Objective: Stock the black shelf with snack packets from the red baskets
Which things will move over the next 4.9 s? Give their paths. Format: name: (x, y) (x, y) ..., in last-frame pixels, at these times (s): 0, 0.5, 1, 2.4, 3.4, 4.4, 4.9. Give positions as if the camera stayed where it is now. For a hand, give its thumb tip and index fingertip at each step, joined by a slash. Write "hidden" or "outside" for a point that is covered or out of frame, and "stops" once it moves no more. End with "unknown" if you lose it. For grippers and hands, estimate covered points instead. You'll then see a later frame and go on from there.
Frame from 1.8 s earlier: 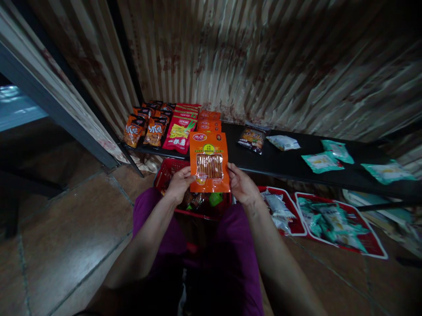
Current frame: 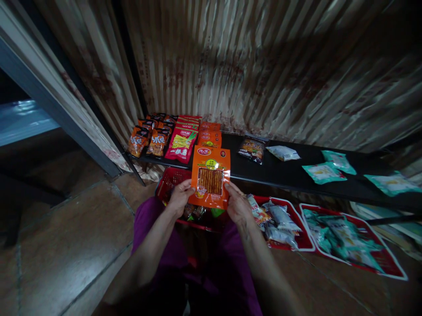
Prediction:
orange snack stick packet: (210, 177) (211, 175) (202, 171) (209, 192) (206, 188) (212, 179) (211, 172)
left hand: (199, 189)/(200, 182) (205, 185)/(199, 171) (198, 179)/(205, 178) (197, 179)/(197, 177) (192, 170)/(190, 169) (202, 195)/(202, 185) (204, 195)/(205, 182)
right hand: (224, 184)/(225, 180) (224, 182)/(224, 178) (204, 192)/(201, 182) (223, 176)/(226, 175) (221, 195)/(220, 190) (225, 186)/(226, 180) (218, 189)/(224, 174)

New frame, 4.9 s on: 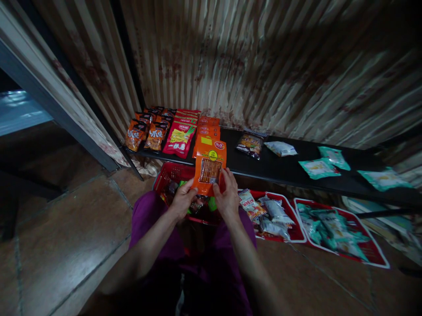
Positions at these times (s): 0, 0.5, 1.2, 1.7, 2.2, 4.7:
orange snack stick packet: (209, 167) (213, 172) (215, 188) (210, 177) (209, 147) (208, 149)
left hand: (202, 189)/(203, 177) (211, 206)/(220, 189) (201, 198)/(201, 196) (199, 187)/(197, 188) (198, 158)/(198, 156) (210, 163)/(207, 150)
right hand: (215, 184)/(222, 169) (214, 187)/(214, 181) (222, 195)/(223, 194) (218, 182)/(216, 180) (216, 151)/(214, 154) (215, 142)/(221, 137)

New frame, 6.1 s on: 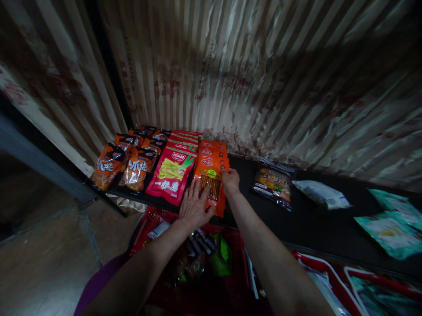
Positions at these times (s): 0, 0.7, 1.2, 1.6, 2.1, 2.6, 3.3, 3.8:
left hand: (212, 207)/(209, 186) (212, 206)/(204, 183) (211, 201)/(198, 177) (209, 181)/(197, 167) (206, 178)/(197, 165) (208, 178)/(198, 165) (209, 179)/(198, 168) (209, 180)/(196, 170)
right hand: (223, 168)/(224, 167) (205, 176)/(207, 168) (213, 178)/(230, 168) (214, 178)/(228, 168) (212, 178)/(226, 167) (213, 177)/(229, 167) (217, 174)/(229, 166) (217, 174)/(227, 166)

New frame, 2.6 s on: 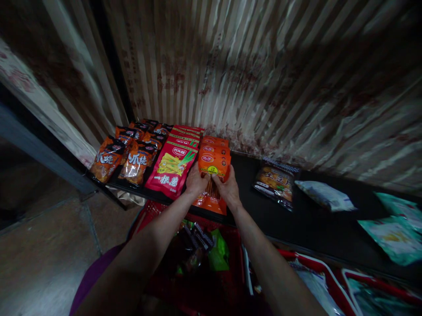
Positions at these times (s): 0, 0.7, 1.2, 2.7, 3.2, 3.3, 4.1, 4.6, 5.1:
left hand: (208, 175)/(199, 161) (209, 176)/(198, 164) (208, 176)/(196, 165) (209, 202)/(210, 185) (204, 210)/(207, 198) (202, 209)/(207, 197) (208, 203)/(210, 189) (213, 192)/(210, 174) (212, 191)/(210, 174)
right hand: (213, 174)/(230, 164) (218, 171)/(230, 163) (217, 170)/(229, 163) (216, 190)/(218, 178) (213, 191)/(217, 178) (213, 191)/(218, 178) (227, 176)/(234, 169) (228, 159)/(231, 156) (224, 160)/(231, 156)

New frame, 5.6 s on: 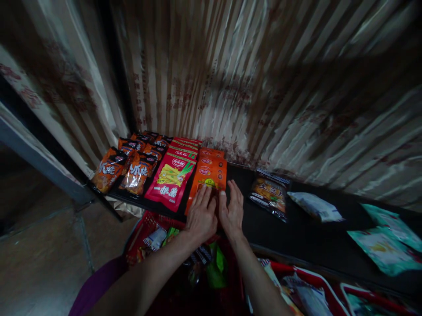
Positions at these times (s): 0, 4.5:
orange snack stick packet: (207, 193) outside
brown potato slice packet: (198, 260) outside
left hand: (214, 212)/(217, 196) (197, 261)/(196, 260)
right hand: (224, 193)/(228, 181) (251, 286)/(241, 278)

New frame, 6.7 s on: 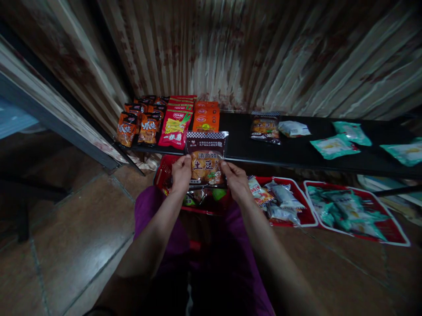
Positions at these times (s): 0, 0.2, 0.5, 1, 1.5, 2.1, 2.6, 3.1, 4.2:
brown potato slice packet: (206, 161) (207, 160) (209, 163) (214, 154) (208, 147) (213, 147) (221, 148) (228, 150) (209, 154)
left hand: (190, 155)/(193, 162) (190, 156)/(194, 164) (191, 157)/(194, 164) (198, 170)/(200, 174) (194, 163)/(197, 167) (201, 173)/(202, 167) (203, 169)/(205, 168) (207, 172)/(207, 168) (218, 172)/(211, 157)
right hand: (222, 162)/(217, 163) (222, 162)/(218, 164) (227, 163)/(222, 167) (233, 156)/(229, 161) (226, 168)/(228, 169) (228, 178)/(234, 176) (233, 181)/(239, 177) (239, 183)/(244, 179) (214, 199)/(209, 182)

